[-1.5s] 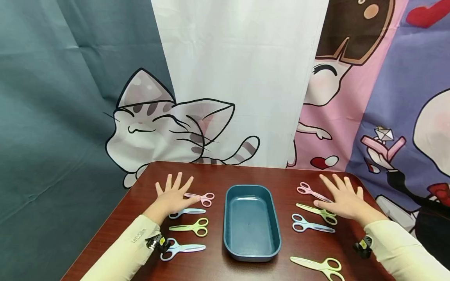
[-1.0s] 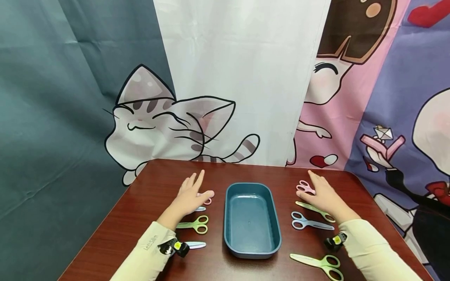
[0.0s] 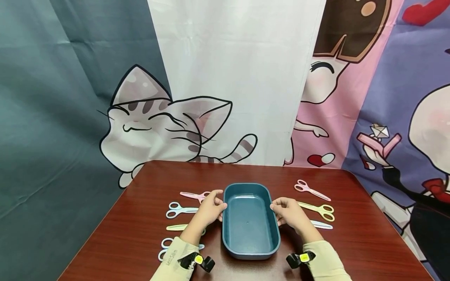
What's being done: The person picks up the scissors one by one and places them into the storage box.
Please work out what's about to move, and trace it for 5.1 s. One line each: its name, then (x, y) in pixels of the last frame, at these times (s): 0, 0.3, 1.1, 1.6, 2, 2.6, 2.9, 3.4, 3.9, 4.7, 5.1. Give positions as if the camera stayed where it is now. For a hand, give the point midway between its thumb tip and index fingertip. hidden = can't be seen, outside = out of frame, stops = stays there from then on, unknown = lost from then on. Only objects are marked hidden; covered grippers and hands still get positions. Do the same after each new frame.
teal storage box: (250, 221) (253, 221) (259, 221) stops
pink scissors: (309, 190) (309, 190) (309, 190) (309, 190) (309, 190) (308, 190) (309, 190) (308, 190) (308, 190) (290, 184) (279, 185)
left hand: (224, 199) (228, 200) (235, 200) stops
right hand: (271, 208) (275, 209) (285, 206) (306, 187) (313, 185) (313, 194) (314, 195) (313, 196) (312, 194) (294, 187) (283, 189)

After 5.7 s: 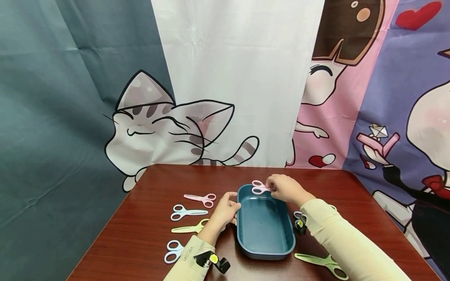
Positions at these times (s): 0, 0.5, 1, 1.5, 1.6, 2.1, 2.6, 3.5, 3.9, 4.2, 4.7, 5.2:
pink scissors: (268, 189) (260, 193) (258, 201) (257, 204) stops
light green scissors: (324, 209) (324, 209) (324, 209) (324, 209) (324, 209) (324, 209) (324, 209) (324, 209) (315, 207) (316, 208) (317, 208) (315, 203)
right hand: (271, 192) (262, 197) (259, 203) (260, 206) (260, 207) (259, 207) (259, 207) (307, 194) (311, 205) (313, 209) (314, 210) (311, 205)

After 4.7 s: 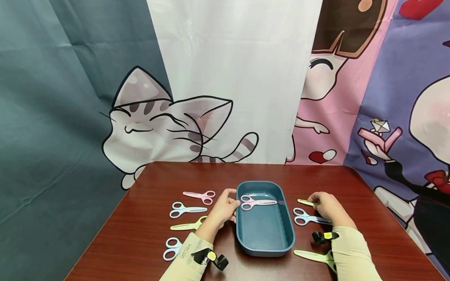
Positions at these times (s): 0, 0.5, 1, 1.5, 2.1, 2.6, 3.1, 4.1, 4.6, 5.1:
light green scissors: (316, 205) (314, 200) (305, 195) (286, 196) (270, 204) (264, 208) (263, 211) stops
right hand: (314, 207) (311, 202) (301, 197) (282, 197) (262, 205) (258, 210) (257, 213) (256, 216) (256, 217) (258, 210)

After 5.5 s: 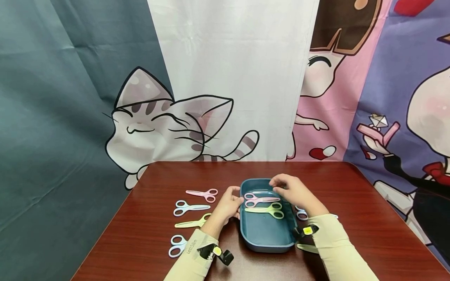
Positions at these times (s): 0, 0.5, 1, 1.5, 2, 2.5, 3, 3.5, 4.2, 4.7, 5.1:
light blue scissors: (309, 213) (309, 213) (309, 213) (313, 213) (313, 213) (314, 209) (310, 201) (289, 202) (265, 209) (263, 218) (262, 221)
right hand: (273, 189) (298, 187) (310, 203) (315, 213) (317, 216) (317, 213) (312, 205) (291, 206) (268, 212) (265, 221) (264, 223)

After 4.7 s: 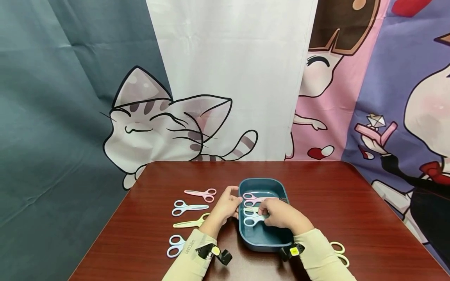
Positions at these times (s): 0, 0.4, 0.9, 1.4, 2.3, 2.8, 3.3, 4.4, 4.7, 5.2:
light green scissors: (335, 253) (335, 253) (335, 253) (335, 253) (324, 251) (329, 243) (303, 216) (268, 230) (269, 234) (268, 235)
right hand: (264, 221) (263, 223) (263, 221) (263, 213) (318, 255) (321, 244) (297, 217) (263, 230) (263, 235) (264, 237)

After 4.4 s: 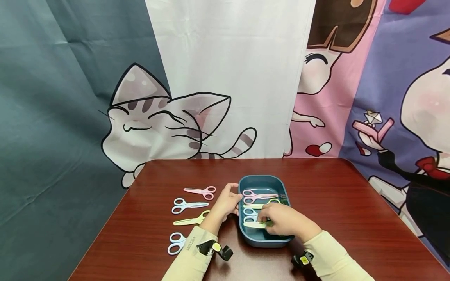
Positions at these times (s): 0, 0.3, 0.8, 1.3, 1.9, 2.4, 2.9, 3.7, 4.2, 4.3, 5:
left hand: (241, 191) (241, 191) (241, 191) (241, 191) (240, 192) (240, 192) (240, 192) (203, 185) (197, 193) stops
right hand: (263, 226) (263, 231) (264, 233) (263, 232) (286, 185) (286, 199) stops

